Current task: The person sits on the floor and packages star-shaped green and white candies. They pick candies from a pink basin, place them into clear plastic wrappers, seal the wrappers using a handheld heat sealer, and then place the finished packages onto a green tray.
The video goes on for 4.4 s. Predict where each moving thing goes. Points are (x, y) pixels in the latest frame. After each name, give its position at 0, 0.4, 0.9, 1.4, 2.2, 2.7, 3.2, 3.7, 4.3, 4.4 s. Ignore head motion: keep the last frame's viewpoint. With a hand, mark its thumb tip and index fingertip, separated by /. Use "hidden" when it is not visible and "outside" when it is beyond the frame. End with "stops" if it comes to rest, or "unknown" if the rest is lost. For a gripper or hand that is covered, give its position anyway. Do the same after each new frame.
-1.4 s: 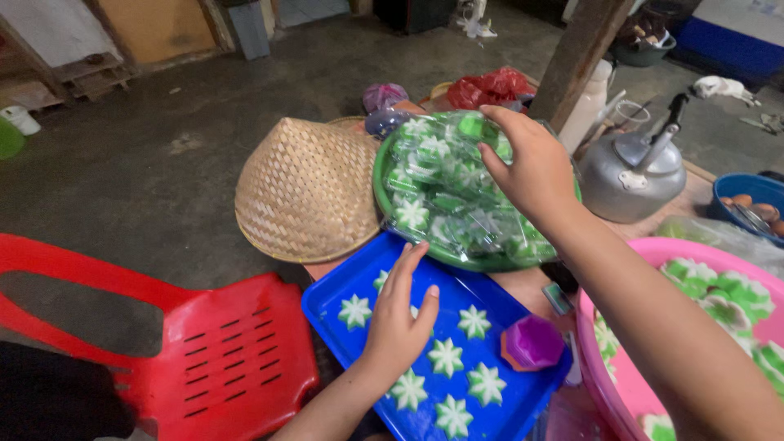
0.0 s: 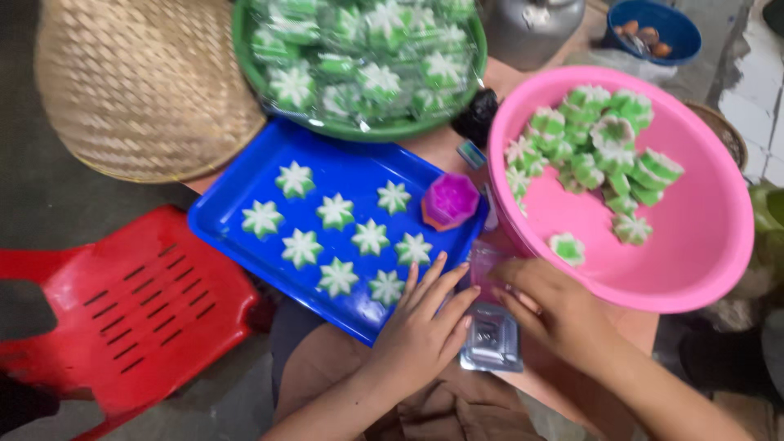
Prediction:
clear plastic clamshell container: (492, 312) (492, 312) (492, 312) (489, 300) (504, 338) (503, 240) (537, 243) (535, 241) (535, 249) (537, 249)
left hand: (468, 321)/(475, 290) (465, 342)/(472, 322) (473, 370)/(464, 316) (474, 366)/(467, 311) (487, 375)/(494, 304) (504, 286)/(476, 230) (535, 280)/(509, 224) (541, 282)/(511, 226) stops
right hand: (497, 301)/(493, 276) (486, 376)/(484, 355) (488, 371)/(483, 355) (502, 349)/(497, 348) (517, 402)/(528, 396) (638, 267)/(646, 242) (652, 152)/(659, 135) (615, 141)/(654, 132) (601, 151)/(637, 137) (601, 151)/(630, 138)

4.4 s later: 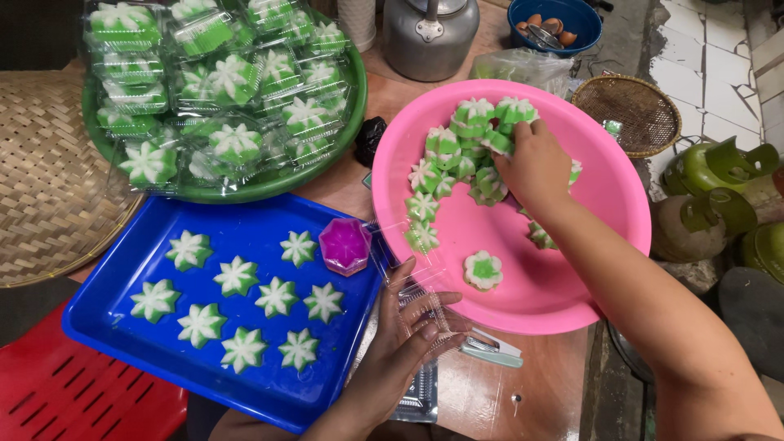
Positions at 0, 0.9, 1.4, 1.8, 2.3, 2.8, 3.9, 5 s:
clear plastic clamshell container: (416, 292) (395, 299) (416, 343) (416, 385) (411, 383) (376, 369) (395, 376) (319, 331)
green and white star-shaped cake: (499, 142) (408, 343) (417, 384) (414, 396) (408, 385) (377, 378) (392, 385) (311, 340)
small pale blue stapler: (492, 349) (492, 349) (492, 349) (492, 349) (477, 341) (437, 408) (442, 410) hidden
left hand: (435, 325)/(411, 262) (356, 321)/(399, 278) (376, 356)/(415, 312) (370, 358)/(432, 344) (414, 406)/(409, 345) (397, 396)/(372, 330) (417, 401)/(387, 338) (289, 323)/(342, 296)
right hand: (494, 152)/(517, 135) (428, 341)/(409, 301) (461, 337)/(469, 267) (505, 440)/(500, 348) (472, 361)/(481, 322) (445, 423)/(428, 385) (445, 410)/(430, 394) (383, 351)/(329, 329)

